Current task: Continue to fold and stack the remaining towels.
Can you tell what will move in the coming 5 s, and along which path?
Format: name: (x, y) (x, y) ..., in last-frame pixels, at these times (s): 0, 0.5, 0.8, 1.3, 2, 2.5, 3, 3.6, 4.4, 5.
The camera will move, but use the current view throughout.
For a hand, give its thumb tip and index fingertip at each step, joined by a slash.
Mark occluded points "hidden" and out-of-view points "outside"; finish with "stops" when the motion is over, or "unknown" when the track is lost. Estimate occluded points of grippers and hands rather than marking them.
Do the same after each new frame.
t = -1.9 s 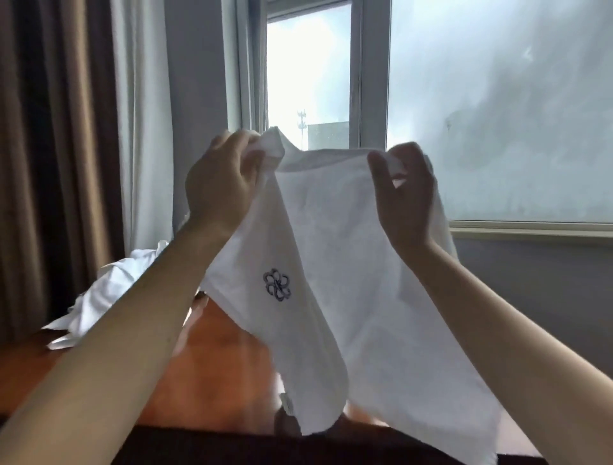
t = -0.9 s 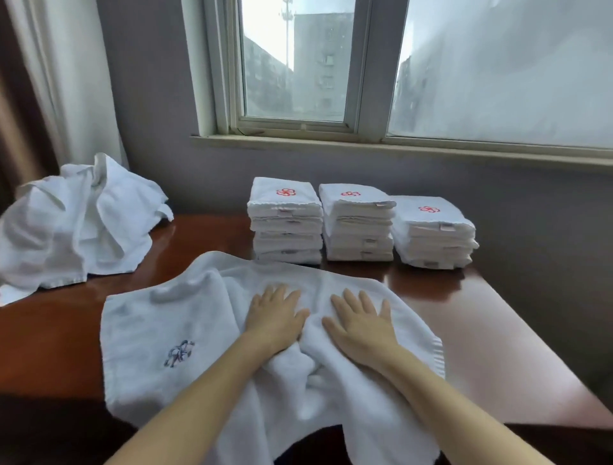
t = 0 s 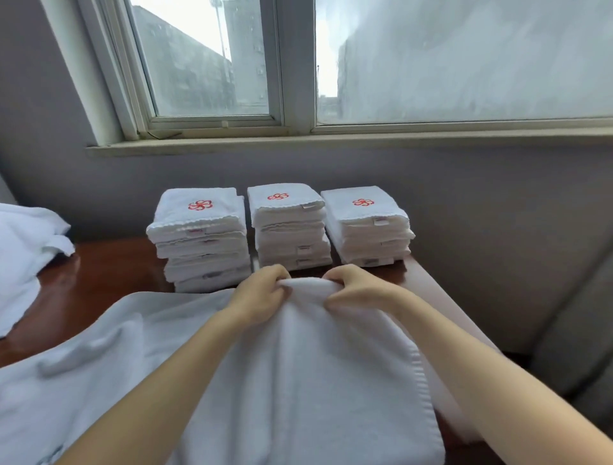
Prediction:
white towel with blue flower logo: (259, 383) (286, 363) (290, 371) (251, 420) (260, 438) (306, 400) (330, 404) (324, 376) (266, 411) (201, 413)
left hand: (287, 286)/(290, 287) (282, 240)/(279, 238) (294, 261)/(291, 256) (311, 320)/(310, 309) (337, 360)/(341, 327) (379, 329)/(380, 304) (238, 328)/(247, 317) (79, 419)/(96, 408) (47, 413)/(67, 408) outside
right hand: (331, 306)/(323, 297) (377, 217)/(364, 212) (392, 240)/(379, 239) (422, 284)/(409, 288) (358, 331)/(350, 310) (396, 303)/(388, 287) (287, 321)/(276, 307) (105, 410)/(143, 394) (55, 311)/(38, 325) (54, 311)/(41, 318)

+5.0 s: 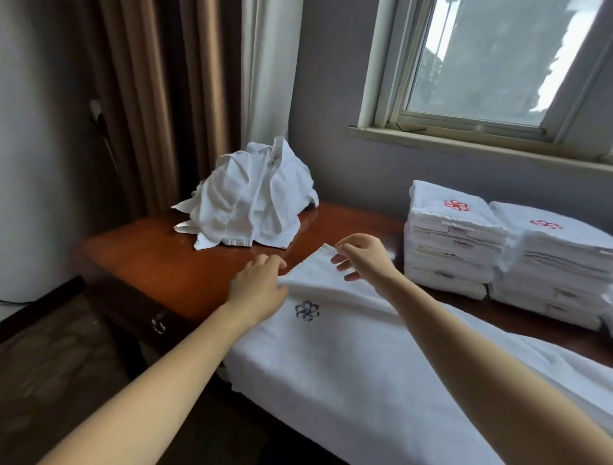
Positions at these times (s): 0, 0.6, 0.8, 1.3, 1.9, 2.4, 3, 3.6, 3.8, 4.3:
white towel with blue flower logo: (431, 398) (459, 409) (473, 411) (486, 448) (466, 442) (436, 406) (412, 386) (419, 390) (435, 389) (452, 410)
left hand: (283, 281)/(283, 261) (344, 282)/(358, 240) (360, 260)/(365, 258) (327, 293)/(342, 288) (267, 297)/(271, 290) (281, 275)/(269, 266) (275, 241)/(284, 239) (319, 264)/(325, 255) (362, 291)/(371, 284) (423, 358)/(432, 333)
right hand: (343, 250)/(335, 251) (391, 276)/(390, 281) (395, 261)/(391, 263) (378, 298)/(370, 290) (361, 318)/(352, 323) (342, 290)/(338, 294) (337, 262)/(342, 276) (358, 274)/(350, 273) (393, 288)/(383, 283) (483, 397)/(473, 371)

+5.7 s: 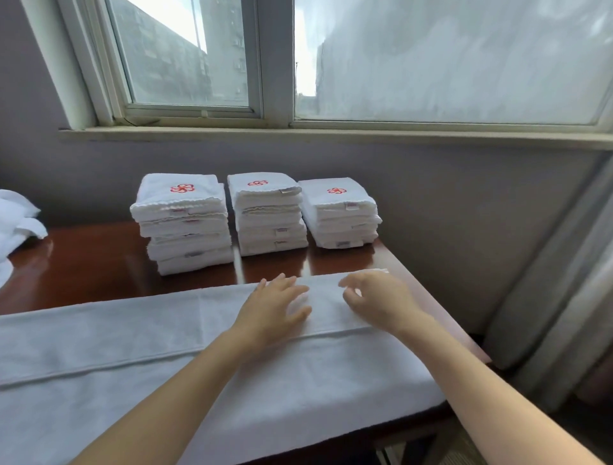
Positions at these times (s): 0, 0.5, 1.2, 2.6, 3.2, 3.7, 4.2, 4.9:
white towel with blue flower logo: (187, 374) (226, 349) (218, 346) (227, 342) (227, 352) (241, 298) (239, 294) (194, 329)
left hand: (308, 304)/(308, 283) (313, 286)/(311, 265) (311, 279)/(306, 264) (11, 421)/(19, 391) outside outside (38, 302)/(65, 277) (9, 352)/(19, 324)
right hand: (349, 285)/(339, 282) (330, 284)/(332, 263) (339, 270)/(339, 254) (66, 369)/(63, 347) (63, 458)/(26, 430) (153, 279)/(145, 288) (165, 277)/(169, 280) (88, 315)/(92, 322)

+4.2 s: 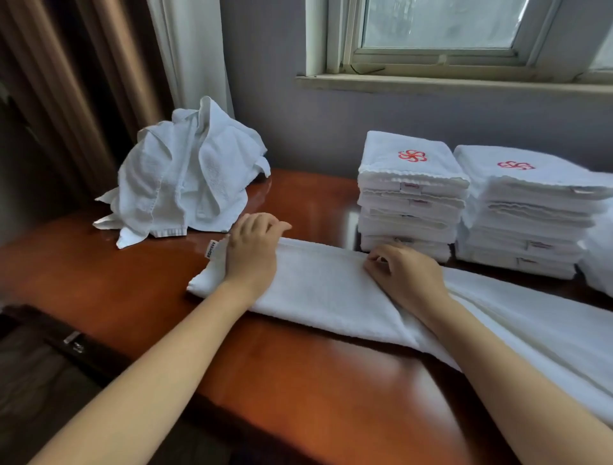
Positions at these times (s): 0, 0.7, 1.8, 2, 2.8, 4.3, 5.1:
white towel with blue flower logo: (450, 312) (391, 333) (302, 320) (318, 321) (328, 325) (335, 344) (294, 323)
left hand: (265, 243)/(286, 226) (242, 280)/(249, 256) (453, 353)/(480, 341) (485, 332)/(485, 327) (494, 323)/(529, 315) (424, 241)/(470, 281) (352, 305)/(342, 283)
right hand: (371, 258)/(372, 262) (300, 274)/(301, 280) (582, 403)/(550, 364) outside outside (426, 283)/(449, 219) (417, 312)/(428, 281)

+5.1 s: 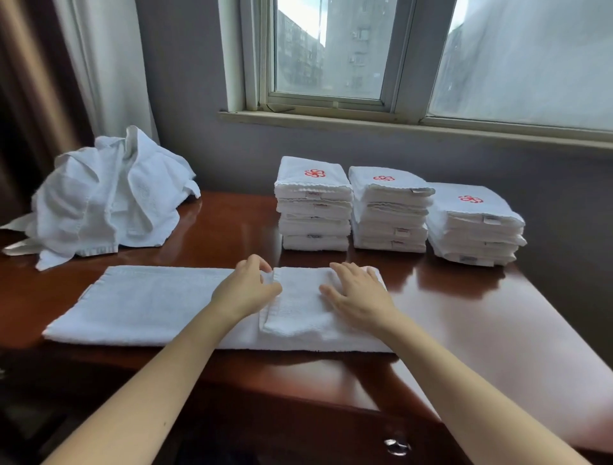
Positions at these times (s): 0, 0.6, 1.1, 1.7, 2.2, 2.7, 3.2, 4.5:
white towel with blue flower logo: (230, 312) (222, 308) (222, 308) (247, 304) (286, 295) (327, 295) (320, 297) (372, 289)
left hand: (276, 285)/(267, 270) (276, 257)/(269, 276) (298, 262)/(301, 250) (335, 295)/(331, 270) (372, 289)/(366, 267) (240, 282)/(235, 261) (184, 277)/(159, 271) (374, 200)/(387, 206)
right hand: (323, 281)/(331, 261) (321, 286)/(330, 262) (332, 279)/(339, 262) (347, 287)/(356, 265) (387, 285)/(392, 266) (261, 287)/(266, 260) (231, 284)/(236, 263) (391, 243)/(376, 232)

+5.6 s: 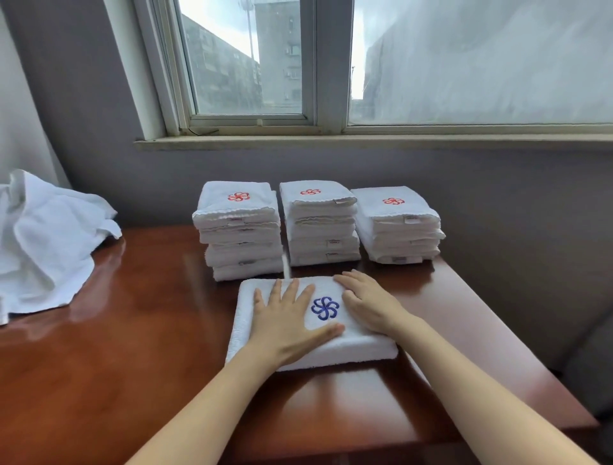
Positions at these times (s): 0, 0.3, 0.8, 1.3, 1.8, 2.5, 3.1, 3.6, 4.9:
white towel with blue flower logo: (316, 321) (315, 322) (323, 347) (319, 359) (310, 355) (390, 225) (406, 171) (394, 191) hidden
left hand: (341, 326)/(312, 281) (324, 346)/(314, 291) (267, 336)/(248, 298) (274, 366)/(272, 340) (253, 374)/(264, 316) (337, 245)/(349, 194) (368, 177)/(373, 148) (378, 194)/(385, 198) outside
right hand: (346, 290)/(335, 273) (349, 292)/(341, 276) (353, 356)/(360, 321) (357, 352)/(348, 329) (363, 360)/(336, 313) (446, 252)/(425, 201) (444, 183)/(433, 154) (429, 201)/(421, 191) (58, 286)/(40, 263)

